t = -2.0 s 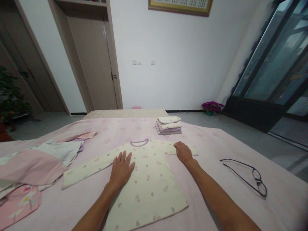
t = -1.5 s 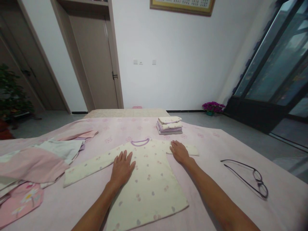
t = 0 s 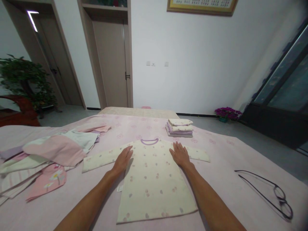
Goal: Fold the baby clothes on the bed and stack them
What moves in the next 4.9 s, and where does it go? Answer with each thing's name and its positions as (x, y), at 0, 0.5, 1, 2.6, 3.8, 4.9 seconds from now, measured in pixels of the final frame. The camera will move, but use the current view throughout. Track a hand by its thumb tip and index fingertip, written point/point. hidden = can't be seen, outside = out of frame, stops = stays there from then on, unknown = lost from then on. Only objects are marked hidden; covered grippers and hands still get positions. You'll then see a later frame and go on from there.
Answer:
cream patterned baby shirt with purple collar: (154, 176) (154, 176) (154, 176) (153, 176) (156, 176) (159, 170)
left hand: (131, 152)/(132, 148) (110, 160)/(111, 155) (122, 158)/(124, 150) (102, 153)/(95, 145) (124, 200)/(123, 201) (145, 149)/(141, 144)
right hand: (171, 150)/(174, 144) (171, 150)/(174, 144) (171, 150)/(174, 144) (172, 151)/(170, 144) (159, 141)/(158, 134) (149, 181)/(143, 179)

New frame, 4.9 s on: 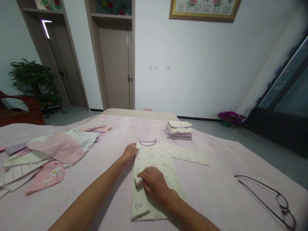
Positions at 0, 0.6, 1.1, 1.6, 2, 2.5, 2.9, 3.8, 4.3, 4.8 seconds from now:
left hand: (142, 149)/(139, 145) (136, 147)/(137, 142) (137, 149)/(138, 144) (137, 149)/(138, 144) (137, 149)/(138, 144) (137, 149)/(138, 145) (134, 150)/(135, 146) (141, 214)/(143, 218) (141, 220)/(143, 223) (137, 191)/(142, 176)
right hand: (144, 181)/(138, 179) (139, 189)/(138, 189) (143, 194)/(137, 192) (140, 208)/(137, 204) (146, 203)/(136, 195) (153, 196)/(146, 193) (143, 193)/(142, 194) (144, 189)/(141, 189) (142, 195)/(140, 195) (146, 201)/(140, 201)

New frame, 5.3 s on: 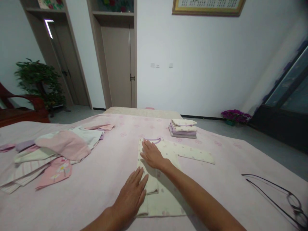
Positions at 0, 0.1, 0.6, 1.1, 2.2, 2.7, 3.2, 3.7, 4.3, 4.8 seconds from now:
cream patterned baby shirt with purple collar: (160, 173) (160, 174) (159, 173) (160, 174) (160, 174) (160, 174) (161, 174) (157, 175) (155, 171) (155, 168)
left hand: (143, 189)/(148, 176) (142, 190)/(149, 177) (142, 192)/(150, 180) (143, 208)/(154, 190) (151, 197)/(155, 200) (154, 163)/(155, 160) (151, 157)/(151, 154) (146, 139)/(146, 138) (163, 184)/(172, 180) (165, 181)/(172, 180)
right hand: (142, 154)/(143, 143) (139, 152)/(141, 143) (137, 150)/(139, 142) (142, 169)/(140, 156) (209, 154)/(210, 150) (185, 146)/(184, 145) (184, 174)/(183, 168) (173, 177)/(167, 167) (171, 156)/(169, 152) (164, 145)/(163, 140)

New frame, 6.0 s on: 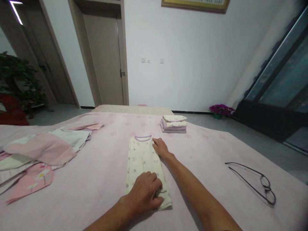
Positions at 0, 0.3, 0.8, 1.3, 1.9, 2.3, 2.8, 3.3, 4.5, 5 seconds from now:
left hand: (159, 200)/(159, 190) (161, 219)/(160, 196) (156, 202)/(155, 203) (159, 215)/(158, 207) (150, 185)/(151, 183) (140, 178)/(144, 173) (139, 170)/(141, 171) (143, 170)/(145, 157) (127, 179)/(134, 176) (130, 178)/(132, 177)
right hand: (154, 145)/(152, 140) (161, 148)/(158, 143) (161, 153)/(157, 151) (148, 170)/(146, 156) (149, 164)/(148, 153) (154, 163)/(153, 152) (154, 174)/(148, 165) (145, 162)/(144, 151) (161, 173)/(156, 170) (160, 176)/(155, 172)

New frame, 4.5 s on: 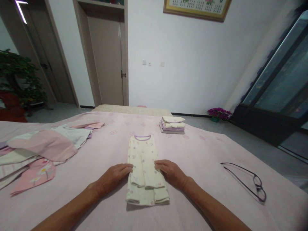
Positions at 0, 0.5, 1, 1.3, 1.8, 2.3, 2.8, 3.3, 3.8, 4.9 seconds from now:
cream patterned baby shirt with purple collar: (144, 167) (144, 168) (142, 156) (142, 157) (141, 157) (141, 158) (141, 158) (143, 158) (142, 161) (142, 152)
left hand: (127, 175)/(133, 173) (130, 174)/(132, 174) (129, 159)/(127, 164) (129, 160)/(130, 158) (127, 163)/(125, 149) (129, 169)/(134, 157) (127, 171)/(134, 158) (127, 166)/(132, 160) (124, 161)/(127, 160) (129, 153)/(125, 145)
right hand: (160, 170)/(154, 168) (159, 173)/(154, 169) (158, 154)/(154, 155) (157, 157)/(156, 151) (159, 161)/(158, 150) (151, 174)/(148, 161) (154, 169)/(152, 167) (157, 171)/(153, 155) (156, 166)/(152, 162) (155, 154)/(157, 147)

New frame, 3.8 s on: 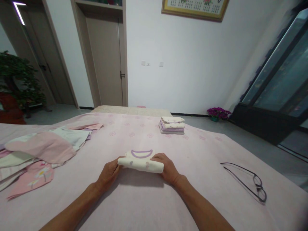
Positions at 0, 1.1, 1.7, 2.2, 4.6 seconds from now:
cream patterned baby shirt with purple collar: (141, 162) (141, 153) (143, 156) stops
left hand: (123, 163)/(127, 162) (128, 155)/(124, 146) (129, 156)/(126, 150) (132, 161)/(129, 151) (134, 162)/(130, 152)
right hand: (156, 167)/(151, 163) (154, 155)/(156, 148) (161, 151)/(159, 149) (158, 158)/(158, 149) (159, 155)/(158, 156)

